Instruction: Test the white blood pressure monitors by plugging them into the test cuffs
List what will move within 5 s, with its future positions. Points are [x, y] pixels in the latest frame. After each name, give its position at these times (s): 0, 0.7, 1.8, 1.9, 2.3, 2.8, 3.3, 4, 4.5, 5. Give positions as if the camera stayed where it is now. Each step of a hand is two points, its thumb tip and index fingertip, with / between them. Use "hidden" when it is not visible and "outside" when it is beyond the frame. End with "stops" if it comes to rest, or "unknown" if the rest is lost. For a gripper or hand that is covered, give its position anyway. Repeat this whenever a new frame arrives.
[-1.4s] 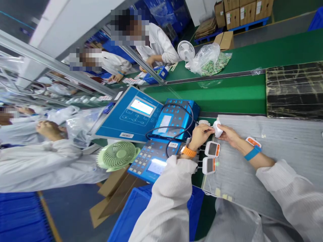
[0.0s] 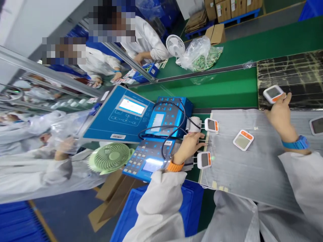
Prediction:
white and orange blood pressure monitor: [273, 94] [305, 60] hidden hidden hidden hidden hidden hidden hidden hidden
white and orange blood pressure monitor: [243, 140] [214, 141] [209, 141] stops
left hand: [205, 143]/[205, 138] [206, 139]/[205, 141] [204, 144]/[205, 145] stops
right hand: [262, 110]/[274, 96] [213, 139]/[212, 139] [209, 138]/[208, 140] [209, 138]/[208, 140] [207, 139]/[207, 137] [218, 152]/[215, 145] [222, 151]/[217, 150] [223, 155]/[216, 155] stops

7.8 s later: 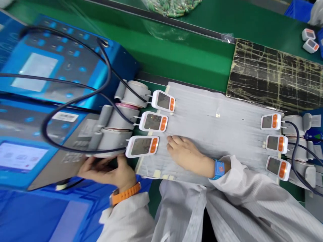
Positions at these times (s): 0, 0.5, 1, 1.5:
left hand: [125, 153]/[95, 158] [124, 154]/[95, 158] [121, 155]/[94, 160] [126, 160]/[119, 156]
right hand: [171, 150]/[168, 147] [159, 174]/[162, 153] [142, 203]/[139, 204] [155, 168]/[151, 158]

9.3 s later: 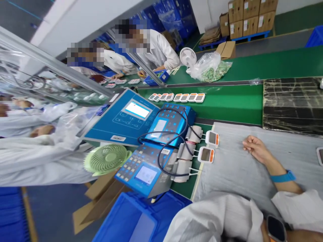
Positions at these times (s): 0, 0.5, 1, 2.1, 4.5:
white and orange blood pressure monitor: [200, 97] [200, 97] [200, 97] [200, 97] [259, 171]
white and orange blood pressure monitor: [193, 97] [193, 97] [193, 97] [193, 97] [240, 157]
right hand: [244, 142]/[252, 143] [244, 141]/[250, 141] outside outside [290, 213]/[283, 205]

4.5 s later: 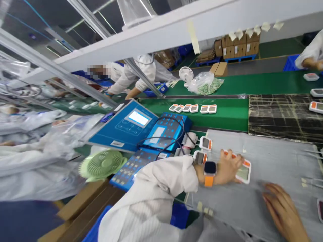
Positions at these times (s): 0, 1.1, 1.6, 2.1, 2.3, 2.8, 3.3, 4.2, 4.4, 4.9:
white and orange blood pressure monitor: [243, 171] hidden [237, 187] [237, 187] [237, 187] [237, 187] [237, 187] hidden hidden hidden
white and orange blood pressure monitor: [228, 160] hidden [222, 177] stops
white and orange blood pressure monitor: [212, 108] [221, 109] [298, 200] [275, 202] stops
white and orange blood pressure monitor: [204, 109] [211, 111] [275, 191] [254, 194] stops
white and orange blood pressure monitor: [194, 108] [199, 104] [212, 111] [216, 113] [216, 115] [243, 166] [240, 161] stops
white and orange blood pressure monitor: [187, 108] [190, 104] [203, 111] [209, 114] [216, 137] [225, 158] stops
white and orange blood pressure monitor: [180, 108] [180, 108] [180, 108] [180, 108] [180, 108] [180, 108] [211, 106] [306, 173] [302, 161] [300, 149]
white and orange blood pressure monitor: [173, 107] [173, 107] [173, 107] [173, 107] [173, 107] [173, 107] [205, 106] [260, 157] stops
left hand: [241, 180]/[242, 156] [208, 108]/[199, 105] [217, 114]/[207, 111] [215, 121]/[204, 120] [224, 144]/[216, 131] [210, 109]/[207, 119] [218, 112]/[211, 108] [290, 194]/[295, 162] [299, 182]/[295, 158] [296, 166]/[287, 144]
right hand: [267, 204]/[262, 198] [212, 118]/[212, 111] [276, 200]/[273, 181] [232, 142]/[231, 132] [216, 121]/[215, 110] [246, 175]/[239, 161] [240, 163]/[241, 150] [298, 172]/[296, 164] [303, 163]/[296, 154] [298, 149]/[296, 151]

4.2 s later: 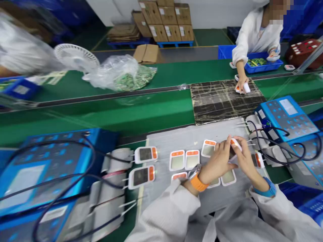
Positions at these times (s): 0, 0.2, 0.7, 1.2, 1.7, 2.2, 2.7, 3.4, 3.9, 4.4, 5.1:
white and orange blood pressure monitor: [234, 148] [231, 139] [229, 129] [231, 129] [231, 129] [232, 128] [233, 129] [234, 126] stops
white and orange blood pressure monitor: [208, 149] [208, 149] [208, 149] [208, 149] [208, 149] [208, 149] [208, 149] [210, 148] [234, 141] [242, 144] [246, 143]
left hand: [233, 164]/[232, 138] [238, 151]/[233, 134] [236, 139]/[228, 124] [236, 139]/[230, 124] [237, 139]/[230, 125] [236, 139]/[230, 125] [236, 139]/[231, 125] [217, 153]/[211, 145] [233, 150]/[235, 132] [240, 153]/[239, 139] [241, 151]/[242, 139]
right hand: [234, 146]/[233, 139] [238, 136]/[234, 130] [235, 125]/[235, 127] [236, 125]/[234, 127] [237, 130]/[235, 131] [237, 131]/[234, 132] [237, 126]/[235, 130] [247, 129]/[243, 129] [237, 138]/[235, 140] [245, 140]/[244, 142] [245, 141]/[245, 143]

